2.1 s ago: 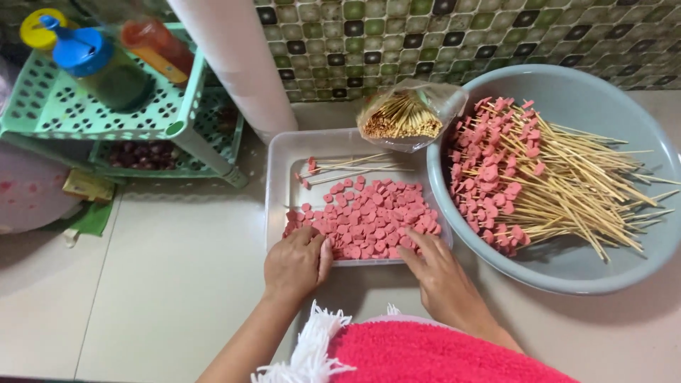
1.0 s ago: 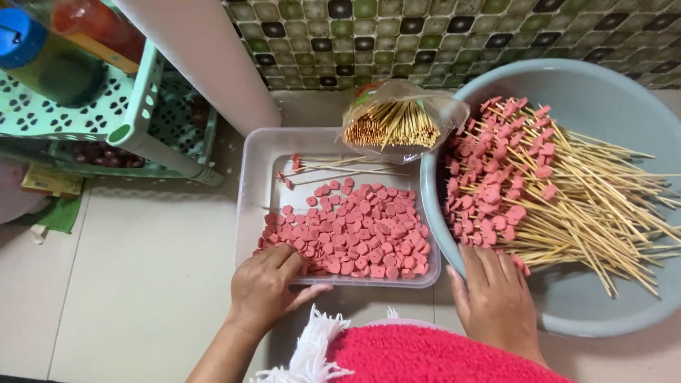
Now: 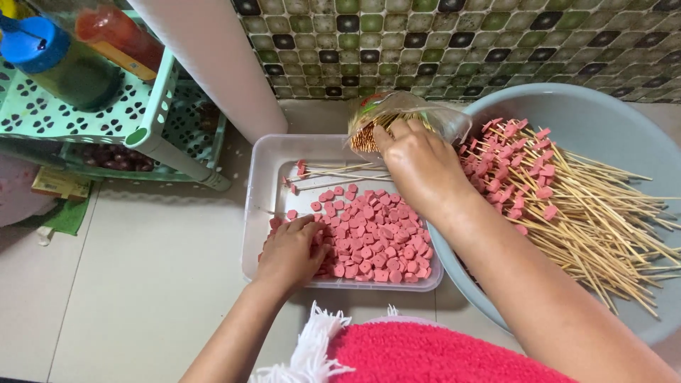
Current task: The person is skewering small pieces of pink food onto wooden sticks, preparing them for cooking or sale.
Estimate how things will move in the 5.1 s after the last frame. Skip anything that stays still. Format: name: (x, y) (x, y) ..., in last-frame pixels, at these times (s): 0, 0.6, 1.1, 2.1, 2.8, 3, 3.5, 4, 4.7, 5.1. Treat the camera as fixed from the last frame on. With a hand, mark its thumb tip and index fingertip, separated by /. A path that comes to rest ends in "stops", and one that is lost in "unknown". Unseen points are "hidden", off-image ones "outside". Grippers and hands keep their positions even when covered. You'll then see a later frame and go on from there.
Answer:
wooden skewer: hidden (510, 121) (388, 305) (424, 297) (423, 298) (442, 307) (446, 299) (432, 290) (427, 288) (371, 225)
pink food slice: hidden hidden hidden hidden (346, 230) (363, 230) (377, 227) (361, 225) hidden hidden
left hand: (326, 248)/(322, 229) (321, 240)/(318, 235) (308, 234)/(313, 236) (302, 252)/(299, 253) (351, 240)/(354, 216) (367, 240)/(372, 214) (375, 240)/(384, 211) (356, 233)/(366, 210) (369, 261)/(374, 240) (318, 209)/(319, 208)
right hand: (398, 155)/(382, 144) (547, 94)/(525, 102) (380, 319)/(372, 328) (414, 297)/(401, 303) (422, 301)/(404, 258) (438, 311)/(417, 266) (444, 306)/(423, 266) (431, 297)/(407, 258) (409, 286)/(387, 263) (431, 246)/(416, 232)

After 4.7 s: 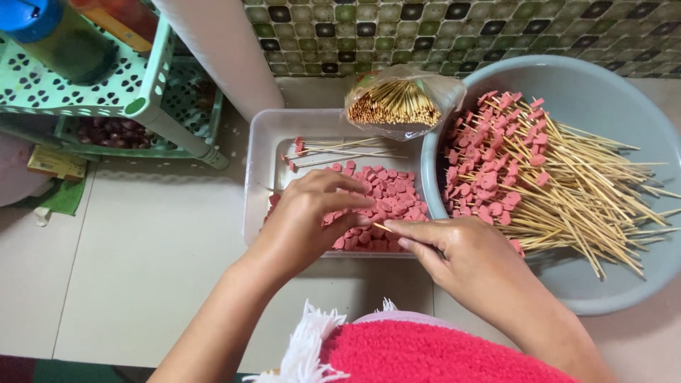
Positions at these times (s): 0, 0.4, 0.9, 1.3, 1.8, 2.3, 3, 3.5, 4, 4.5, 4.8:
plastic bag of wooden skewers: (401, 102) (401, 102) (387, 97) (387, 98) (391, 95) (389, 96) (397, 107) stops
wooden skewer: (426, 242) (370, 191) (354, 144) (346, 143) (346, 143) (346, 143) hidden hidden hidden hidden hidden
wooden skewer: hidden hidden hidden hidden hidden hidden (428, 183) (376, 199) (379, 206) stops
pink food slice: hidden hidden hidden hidden hidden hidden (308, 183) (301, 141) (307, 151) (311, 161) (312, 161)
left hand: (369, 222)/(374, 203) (318, 180)/(319, 180) (288, 158)/(298, 158) (320, 204)/(324, 201) (302, 206)/(313, 202) (315, 200)/(326, 186) (308, 175)/(303, 159) (298, 145)/(287, 130) (303, 157)/(292, 137) (307, 170)/(300, 144) (311, 177)/(307, 145)
right hand: (408, 246)/(386, 226) (429, 210)/(414, 198) (411, 99)/(384, 87) (380, 109)/(381, 115) (388, 117)/(390, 125) (377, 109)/(385, 110) (452, 103)/(446, 98) (368, 200)/(344, 175) (367, 203)/(349, 187) stops

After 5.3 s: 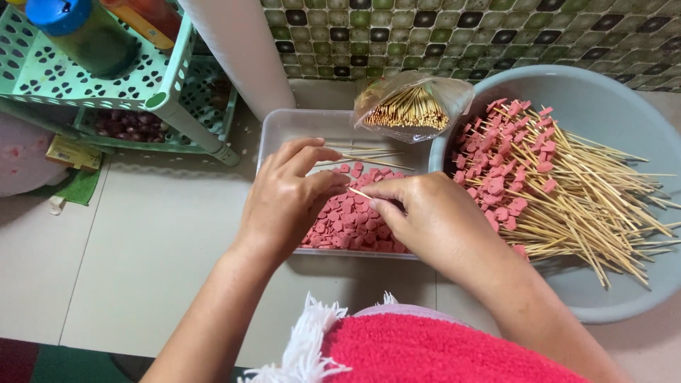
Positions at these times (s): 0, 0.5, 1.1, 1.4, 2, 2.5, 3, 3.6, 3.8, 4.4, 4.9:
plastic bag of wooden skewers: (410, 105) (397, 98) (410, 105) stops
wooden skewer: (396, 209) (353, 138) hidden hidden hidden hidden hidden hidden hidden hidden hidden
small bunch of skewers with pink slices: (360, 154) (360, 154) (345, 134) (347, 134) (346, 138) stops
left hand: (342, 185)/(341, 178) (306, 147)/(302, 150) (311, 149)/(316, 147) (310, 145)/(314, 148) (310, 147)/(312, 148) (307, 149)/(311, 148) (333, 177)/(335, 171) (327, 195)/(329, 175) (332, 199)/(333, 190) (334, 205)/(334, 193) (313, 174)/(319, 160)
right hand: (375, 201)/(361, 192) (400, 114)/(393, 116) (342, 195)/(348, 169) (328, 191)/(345, 165) (323, 197)/(320, 189) (348, 217)/(357, 211) (354, 209)/(352, 207) (362, 187)/(373, 185) (366, 188)/(377, 194) (362, 222)/(364, 218) (367, 198)/(373, 192)

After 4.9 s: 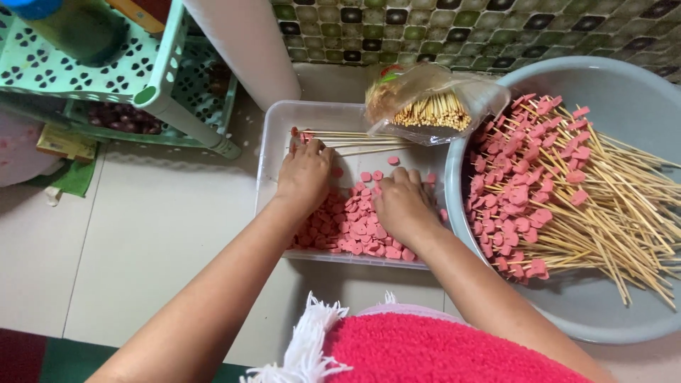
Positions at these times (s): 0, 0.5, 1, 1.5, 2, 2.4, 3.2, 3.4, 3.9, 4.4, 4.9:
plastic bag of wooden skewers: (431, 103) (431, 103) (421, 95) (422, 94) (416, 98) (425, 112) stops
wooden skewer: hidden hidden hidden hidden hidden (508, 79) (392, 213) (397, 217) (397, 222) (400, 223) (406, 233)
pink food slice: hidden hidden hidden hidden hidden hidden (338, 156) (339, 162) (329, 160) (336, 169) (319, 146)
left hand: (319, 171)/(326, 156) (316, 213)/(331, 190) (315, 196)/(322, 173) (314, 191)/(324, 171) (311, 184)/(312, 184) (305, 188)/(319, 173) (334, 159)/(322, 134) (332, 164)/(321, 139) (330, 170)/(309, 138) (334, 181)/(340, 160) (345, 191)/(354, 179)
right hand: (376, 199)/(383, 193) (385, 204)/(370, 196) (401, 113)/(397, 106) (400, 117)/(409, 119) (407, 105)/(405, 108) (647, 10)/(637, 8) (400, 234)/(378, 188) (403, 240)/(382, 198) (405, 247)/(380, 203) (408, 244)/(378, 205) (393, 230)/(369, 202)

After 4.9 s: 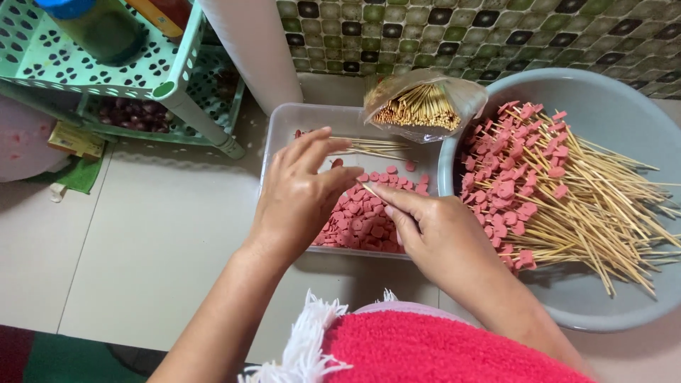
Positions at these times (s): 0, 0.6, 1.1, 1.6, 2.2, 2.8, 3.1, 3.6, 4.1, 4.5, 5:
wooden skewer: (404, 218) (355, 136) (362, 138) hidden hidden hidden hidden hidden hidden hidden hidden
wooden skewer: hidden hidden hidden hidden (475, 176) (429, 258) (428, 288) (418, 240) stops
pink food slice: (324, 141) (312, 132) hidden hidden hidden hidden hidden hidden hidden hidden hidden
pink food slice: hidden hidden hidden hidden (351, 205) (346, 203) (380, 220) (359, 199) (356, 197) (358, 198) hidden
left hand: (348, 179)/(356, 167) (313, 145)/(309, 151) (324, 147)/(325, 145) (333, 206)/(340, 205) (351, 197)/(350, 181) (343, 195)/(344, 177) (379, 223)/(384, 205) (359, 201)/(355, 184) (353, 200)/(347, 185) (357, 200)/(357, 186) (360, 210)/(363, 192)
right hand: (392, 214)/(370, 188) (423, 115)/(422, 121) (421, 122)/(422, 124) (419, 112)/(417, 111) (581, 158)/(589, 145) (470, 274)/(445, 260) (428, 293)/(392, 278) (428, 251)/(397, 219) (428, 254)/(395, 222) (426, 251)/(394, 223) (427, 246)/(392, 221)

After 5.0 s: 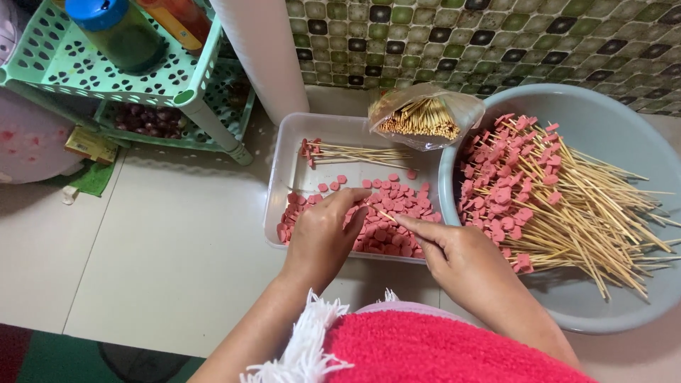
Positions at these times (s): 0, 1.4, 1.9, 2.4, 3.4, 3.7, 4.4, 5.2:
wooden skewer: (421, 240) (363, 147) hidden hidden hidden hidden hidden hidden
wooden skewer: hidden hidden (445, 95) (532, 172) (437, 228) (438, 237) (453, 252) (373, 191)
pink food slice: hidden hidden hidden hidden (375, 185) (370, 184) (382, 198) hidden
left hand: (363, 210)/(367, 193) (313, 142)/(317, 142) (358, 212)/(352, 200) (326, 214)/(337, 211) (372, 186)/(366, 165) (369, 188)/(359, 167) (376, 200)/(376, 175) (316, 178)/(312, 180)
right hand: (427, 245)/(393, 221) (410, 122)/(414, 128) (465, 98)/(462, 96) (644, 51)/(629, 59) (426, 230)/(404, 194) (423, 236)/(395, 203) (424, 237)/(394, 209) (429, 214)/(416, 209)

